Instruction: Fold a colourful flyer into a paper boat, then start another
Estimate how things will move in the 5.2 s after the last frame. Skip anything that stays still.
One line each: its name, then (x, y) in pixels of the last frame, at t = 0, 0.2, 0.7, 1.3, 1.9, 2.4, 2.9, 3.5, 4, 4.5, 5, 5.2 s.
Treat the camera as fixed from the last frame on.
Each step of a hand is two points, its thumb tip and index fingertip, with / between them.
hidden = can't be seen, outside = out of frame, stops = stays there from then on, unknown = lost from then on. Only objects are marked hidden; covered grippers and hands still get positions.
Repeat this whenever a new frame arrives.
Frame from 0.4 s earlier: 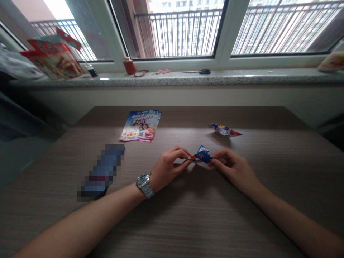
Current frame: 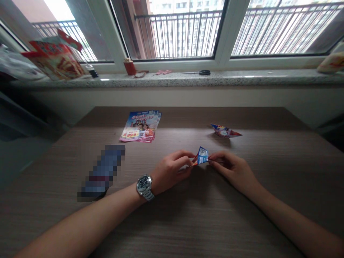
partly folded colourful flyer: (202, 156) (206, 163) (200, 160) (199, 160) (199, 161) (199, 162) (202, 167) (199, 170) stops
left hand: (191, 168)/(192, 169) (195, 173)/(202, 171) (195, 178)/(204, 166) (197, 184)/(206, 170) (195, 187)/(205, 173) (196, 188)/(205, 174) (197, 178)/(204, 170) (200, 174)/(196, 163) (194, 169)/(198, 159) stops
right hand: (210, 163)/(209, 160) (211, 163)/(208, 161) (211, 163)/(208, 162) (208, 165)/(205, 164) (211, 162)/(206, 162) (209, 163)/(205, 160) (205, 169)/(201, 161) (201, 173)/(198, 164) (202, 172)/(197, 163) stops

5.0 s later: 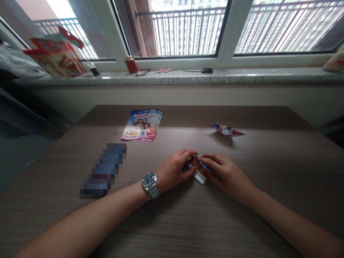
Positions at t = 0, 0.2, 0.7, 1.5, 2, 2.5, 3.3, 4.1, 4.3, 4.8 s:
left hand: (195, 168)/(200, 156) (197, 170)/(201, 158) (197, 170)/(200, 159) (196, 169)/(200, 159) (196, 170)/(198, 163) (196, 169)/(198, 162) (197, 169)/(199, 162) (199, 172)/(206, 166) (198, 174)/(206, 169) (201, 181)/(206, 164)
right hand: (205, 171)/(196, 161) (203, 172)/(198, 160) (205, 170)/(198, 161) (204, 171)/(198, 164) (205, 172)/(198, 163) (205, 173)/(198, 166) (206, 170)/(198, 163) (211, 164)/(204, 158) (212, 164)/(204, 157) (209, 167)/(202, 156)

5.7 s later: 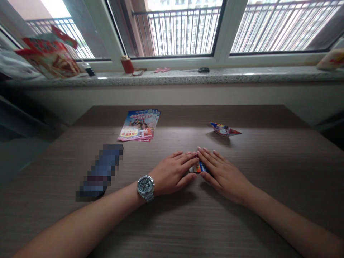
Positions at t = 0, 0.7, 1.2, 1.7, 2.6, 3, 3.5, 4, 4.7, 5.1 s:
partly folded colourful flyer: (198, 165) (200, 164) (200, 164) (200, 163) (200, 163) (200, 161) (196, 155) (194, 153) (197, 156) (197, 157)
left hand: (197, 177)/(201, 160) (198, 185)/(203, 163) (196, 182)/(204, 165) (194, 184)/(207, 171) (194, 184)/(205, 173) (192, 177)/(198, 167) (189, 167)/(193, 153) (194, 177)/(203, 160) (193, 177)/(201, 162) (193, 177)/(201, 164)

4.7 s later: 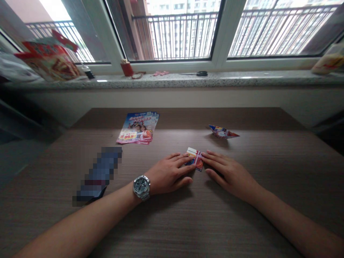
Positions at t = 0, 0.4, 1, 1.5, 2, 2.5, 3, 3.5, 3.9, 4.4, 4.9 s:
partly folded colourful flyer: (196, 159) (196, 160) (196, 166) (198, 170) (198, 173) (199, 175) (198, 173) (198, 175) (197, 176) (198, 175) (200, 181)
left hand: (191, 181)/(200, 165) (191, 180)/(199, 167) (193, 187)/(200, 174) (193, 187)/(201, 176) (193, 182)/(199, 178) (193, 183)/(198, 178) (193, 179)/(195, 175) (192, 176)/(192, 174) (191, 171)/(193, 168) (192, 174)/(197, 169) (191, 175)/(199, 171)
right hand: (208, 171)/(201, 159) (209, 171)/(200, 160) (209, 176)/(199, 172) (210, 179)/(200, 177) (210, 182)/(201, 179) (209, 182)/(202, 180) (209, 179)/(203, 178) (208, 177)/(204, 177) (205, 170)/(203, 169) (204, 168)/(201, 167) (202, 173)/(198, 166)

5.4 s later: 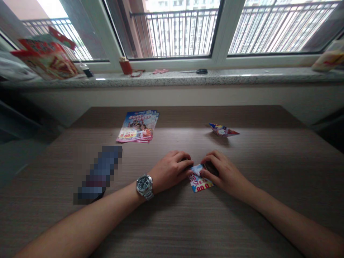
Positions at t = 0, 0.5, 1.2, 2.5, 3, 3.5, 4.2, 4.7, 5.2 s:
left hand: (194, 172)/(195, 164) (193, 172)/(194, 168) (194, 172)/(196, 166) (195, 169)/(196, 164) (195, 166)/(196, 165) stops

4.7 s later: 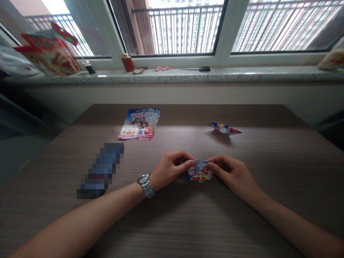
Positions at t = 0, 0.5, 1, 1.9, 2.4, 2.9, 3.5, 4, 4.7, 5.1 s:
partly folded colourful flyer: (200, 171) (199, 171) (200, 170) (200, 175) (199, 177) (198, 173) (200, 183) (197, 176) (200, 180) (200, 174)
left hand: (196, 163)/(196, 163) (196, 161)/(194, 165) (195, 160)/(194, 163) (197, 167)/(198, 166) (196, 167)/(195, 168) (194, 164)/(194, 166) (200, 170)/(198, 171) (196, 164)/(194, 166) (197, 166)/(195, 168) (195, 161)/(193, 163)
right hand: (208, 165)/(206, 165) (207, 164)/(205, 165) (208, 164)/(207, 163) (205, 167)/(203, 168) (205, 168)/(202, 169) (204, 168)/(201, 165) (204, 172)/(201, 175) (204, 169)/(200, 170) (204, 171)/(200, 171) (207, 165)/(204, 167)

